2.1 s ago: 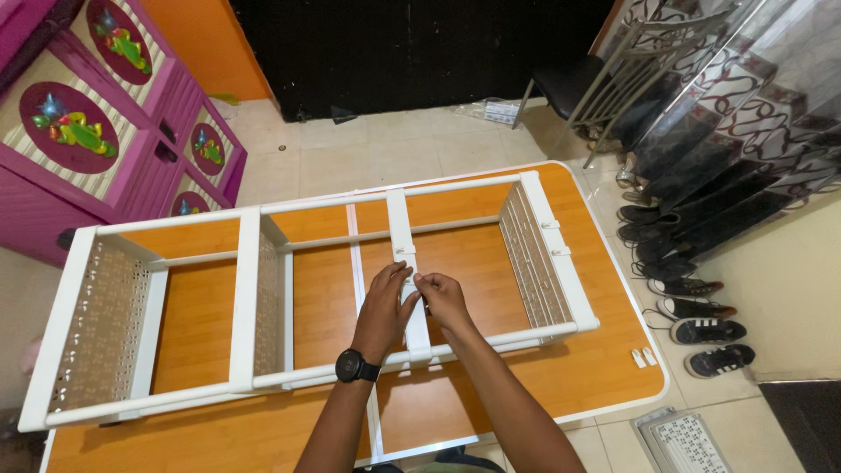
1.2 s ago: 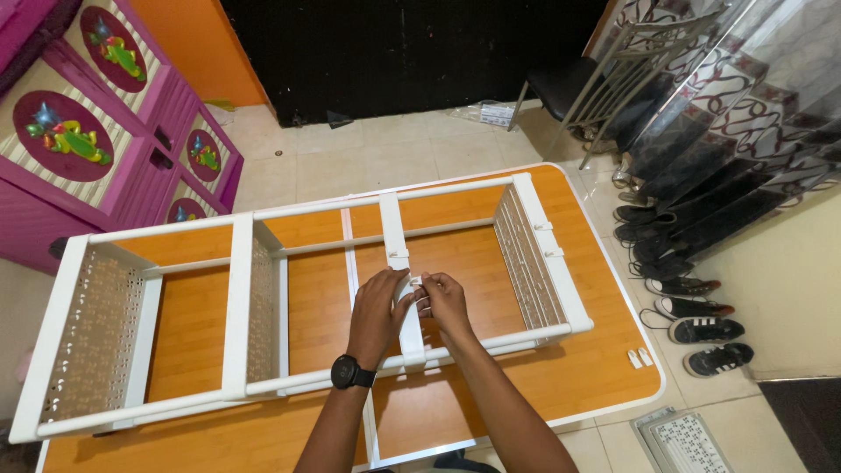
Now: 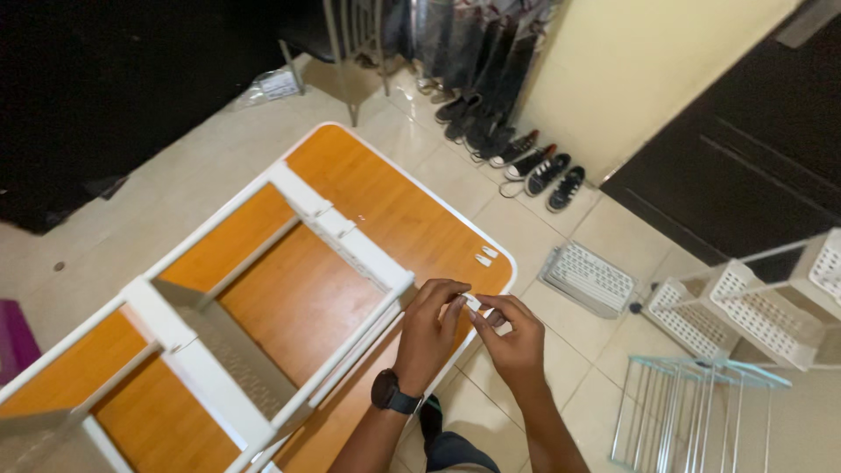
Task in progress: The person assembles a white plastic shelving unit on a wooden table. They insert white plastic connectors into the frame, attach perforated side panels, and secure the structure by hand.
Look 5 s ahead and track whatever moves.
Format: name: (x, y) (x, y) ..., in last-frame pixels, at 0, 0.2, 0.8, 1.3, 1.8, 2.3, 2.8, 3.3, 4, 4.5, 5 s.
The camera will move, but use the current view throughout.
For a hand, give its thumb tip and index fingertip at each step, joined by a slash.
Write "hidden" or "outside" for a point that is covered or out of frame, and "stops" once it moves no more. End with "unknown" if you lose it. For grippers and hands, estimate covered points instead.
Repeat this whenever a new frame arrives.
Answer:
small white plastic hook: (472, 301) (496, 297) (485, 282) (486, 277) (485, 276) (471, 261) stops
small white plastic hook: (181, 344) (181, 344) (181, 344) (181, 344) (181, 344) (181, 344) (181, 344) (181, 344) (176, 324) (195, 312) (165, 320)
left hand: (460, 300)/(465, 286) (486, 299)/(490, 283) (480, 278)/(483, 271) (480, 275)/(482, 267) (476, 274)/(476, 264) (478, 282)/(475, 266) (244, 338)/(229, 321) (179, 350)/(137, 337) (179, 342)/(148, 325) (181, 344)/(149, 326) (170, 330)/(154, 317)
right hand: (471, 315)/(478, 297) (498, 310)/(507, 295) (485, 290)/(492, 284) (486, 284)/(493, 279) (484, 284)/(494, 279) (485, 264)/(497, 257) (294, 299)/(302, 276) (174, 328)/(185, 313) (184, 314)/(196, 325) (204, 297)/(208, 311) (194, 298)/(197, 308)

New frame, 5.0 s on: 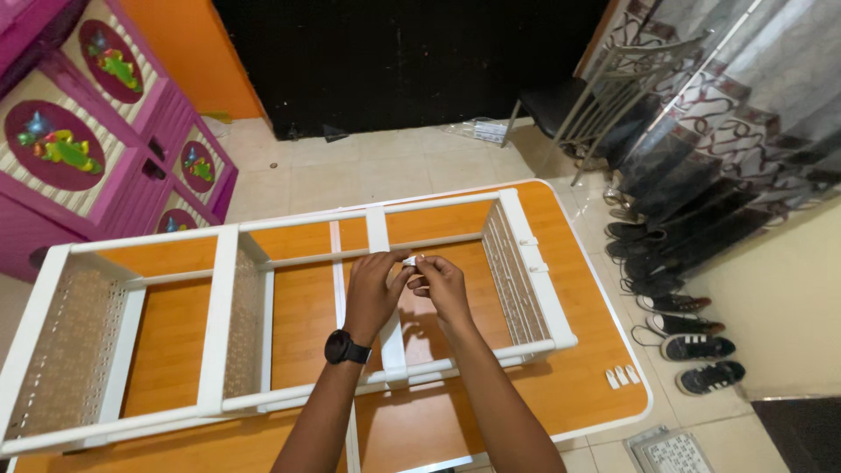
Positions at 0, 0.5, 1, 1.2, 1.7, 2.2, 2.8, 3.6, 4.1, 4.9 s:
small white plastic hook: (410, 261) (539, 300) (654, 389) (643, 405) (612, 406) (609, 403) (609, 400) (604, 386) stops
left hand: (412, 270)/(409, 254) (533, 306)/(534, 293) (647, 386)/(645, 376) (642, 401)/(641, 393) (607, 398)/(613, 394) (605, 396)/(609, 392) (606, 394)/(609, 385) (600, 325)/(602, 305) (548, 288)/(540, 259) (544, 288)/(535, 260)
right hand: (420, 258)/(414, 265) (537, 315)/(543, 298) (647, 404)/(659, 396) (634, 421)/(647, 413) (603, 413)/(612, 414) (605, 408)/(612, 411) (602, 408)/(612, 410) (611, 316)/(619, 309) (538, 263)/(531, 273) (552, 259)/(540, 273)

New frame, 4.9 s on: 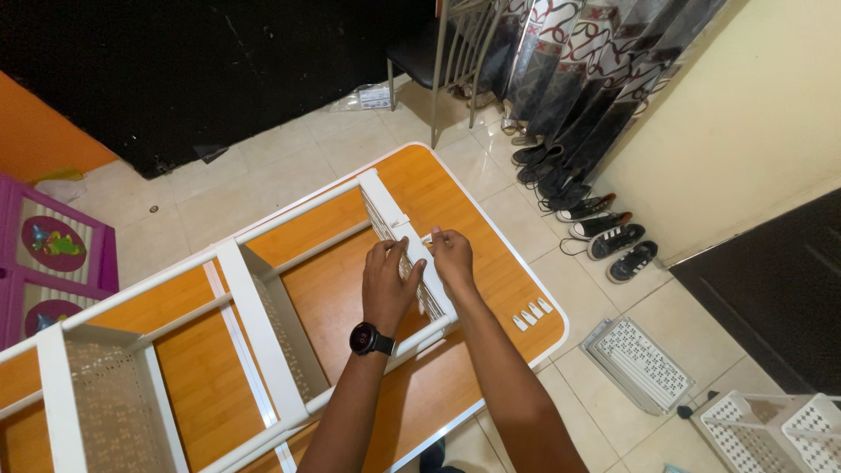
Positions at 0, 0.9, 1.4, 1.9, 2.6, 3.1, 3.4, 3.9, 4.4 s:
small white plastic hook: (427, 239) (570, 306) (571, 344) (565, 343) (573, 341) (558, 326) stops
left hand: (423, 265)/(406, 241) (560, 304)/(563, 297) (561, 336)/(569, 335) (559, 334)/(563, 331) (576, 329)/(588, 316) (446, 247)/(428, 224) (411, 244)/(388, 212) (402, 248)/(386, 216) (405, 249)/(383, 215)
right hand: (435, 227)/(431, 243) (564, 316)/(569, 302) (570, 350)/(579, 343) (563, 348)/(571, 342) (570, 345)/(588, 338) (486, 252)/(491, 245) (413, 222)/(413, 230) (397, 217)/(400, 234) (412, 212)/(407, 221)

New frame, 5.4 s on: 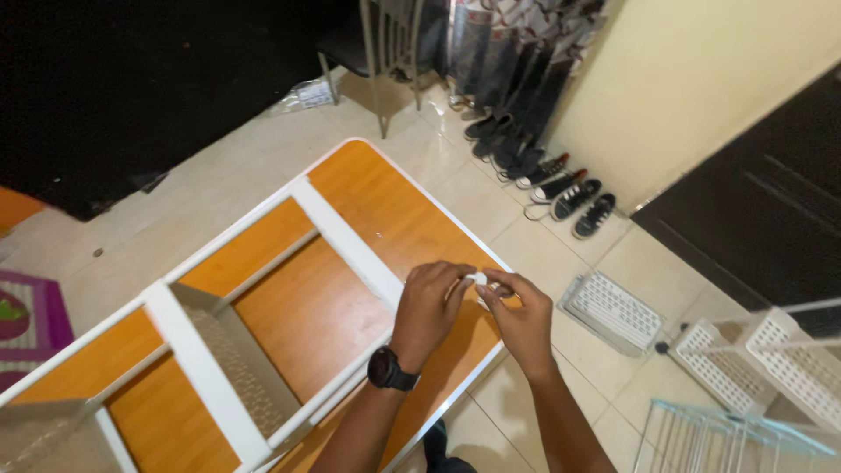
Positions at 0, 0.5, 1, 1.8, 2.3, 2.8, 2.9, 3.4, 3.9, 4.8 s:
white plastic shelving unit: (171, 368) (171, 368) (171, 368) (171, 368) (127, 446) outside outside outside outside outside
small white plastic hook: (477, 277) (515, 324) (521, 320) (518, 299) stops
round white end cap: hidden hidden hidden hidden hidden hidden hidden (398, 325) (389, 344) (387, 348)
left hand: (469, 281)/(470, 272) (509, 325)/(513, 317) (514, 315)/(516, 311) (488, 360)/(491, 338) (300, 420)/(279, 400) outside outside outside (342, 382)/(318, 365) (334, 341)/(322, 334)
right hand: (480, 289)/(487, 272) (516, 334)/(522, 323) (522, 325)/(529, 317) (505, 317)/(521, 307) (426, 289)/(425, 274) (420, 293)/(416, 288) (416, 300)/(412, 296) (398, 324)/(395, 319) (393, 348)/(384, 338) (393, 351)/(383, 345)

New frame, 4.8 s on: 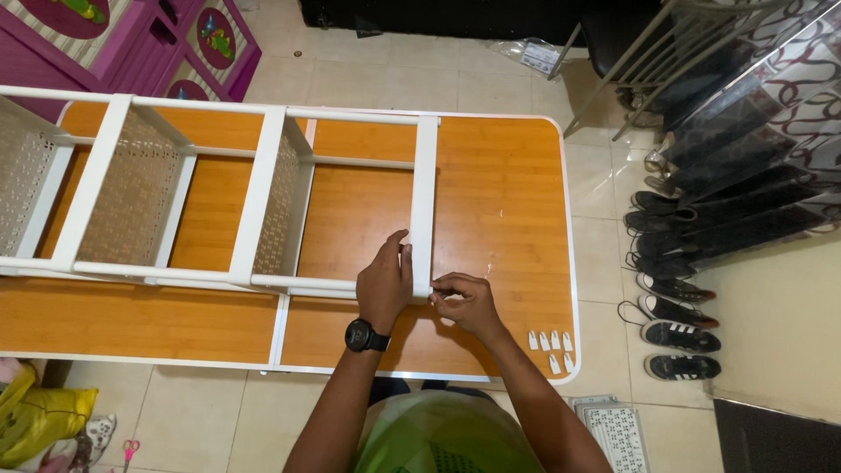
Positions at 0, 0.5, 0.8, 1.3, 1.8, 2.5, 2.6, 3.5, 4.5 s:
right hand: (434, 298)/(432, 286) (422, 305)/(431, 286) (418, 305)/(421, 279) (413, 300)/(409, 276) (411, 299)/(406, 276) (432, 300)/(433, 289) stops

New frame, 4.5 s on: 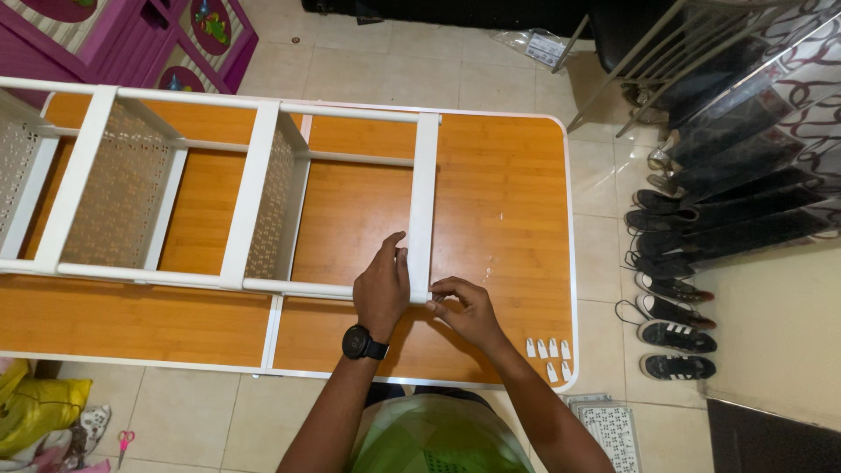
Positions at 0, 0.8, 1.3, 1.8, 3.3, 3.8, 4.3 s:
round white end cap: (431, 296) (430, 294) (430, 294) (430, 294) (464, 304) (541, 304) (565, 305)
left hand: (403, 251)/(401, 234) (401, 250)/(399, 234) (401, 250)/(397, 233) (401, 251)/(396, 233) (403, 251)/(395, 230) (487, 287)/(490, 270) (528, 300)/(550, 292)
right hand: (430, 306)/(431, 292) (411, 307)/(420, 286) (409, 306)/(403, 277) (411, 307)/(407, 278) (463, 313)/(471, 300) (535, 314)/(540, 300) (562, 310)/(569, 301)

